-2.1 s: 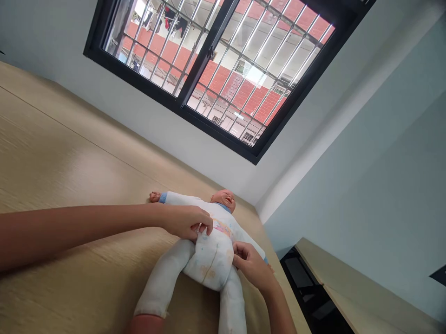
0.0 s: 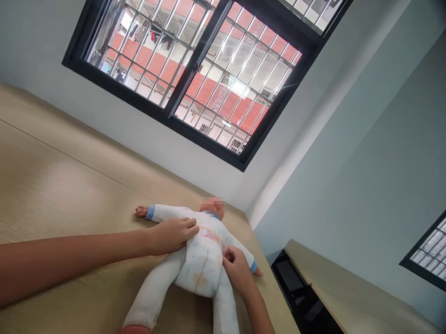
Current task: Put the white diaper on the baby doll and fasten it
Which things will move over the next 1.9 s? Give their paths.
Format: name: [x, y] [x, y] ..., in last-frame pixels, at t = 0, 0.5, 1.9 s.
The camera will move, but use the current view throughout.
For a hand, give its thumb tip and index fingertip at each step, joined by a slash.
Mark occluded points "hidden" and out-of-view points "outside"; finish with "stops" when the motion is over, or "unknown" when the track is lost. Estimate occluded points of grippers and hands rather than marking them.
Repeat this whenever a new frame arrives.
left hand: [182, 236]/[190, 239] [182, 240]/[188, 240] [193, 233]/[181, 239]
right hand: [222, 256]/[226, 261] [219, 256]/[225, 261] [223, 241]/[222, 256]

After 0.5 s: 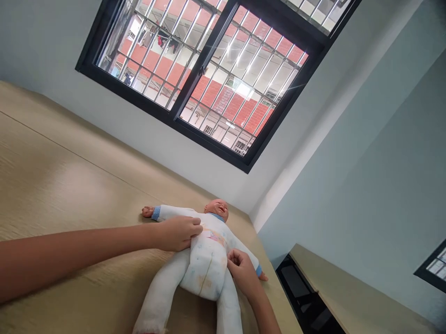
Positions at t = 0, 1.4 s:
left hand: [187, 241]/[192, 242] [198, 235]/[186, 241]
right hand: [224, 259]/[230, 265] [227, 244]/[226, 259]

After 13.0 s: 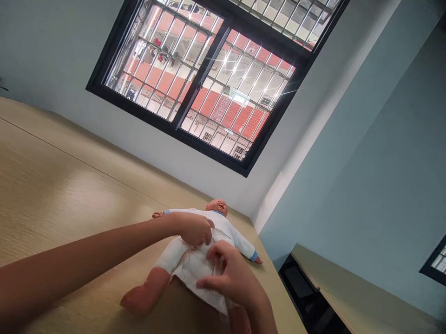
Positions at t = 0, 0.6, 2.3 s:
white diaper: [198, 267] [195, 267] [210, 258]
left hand: [198, 241]/[207, 249] [191, 247]/[213, 253] unknown
right hand: [200, 283]/[211, 263] [201, 303]/[185, 303] [220, 248]/[221, 250]

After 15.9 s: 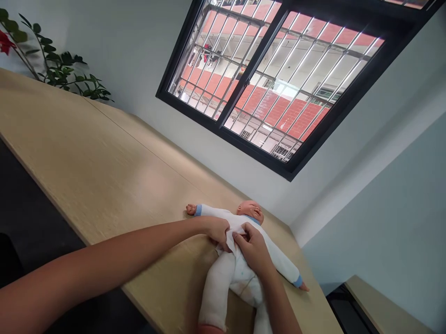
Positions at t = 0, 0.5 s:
left hand: [226, 255]/[223, 243] [218, 246]/[219, 240]
right hand: [234, 233]/[244, 240] [234, 235]/[236, 227]

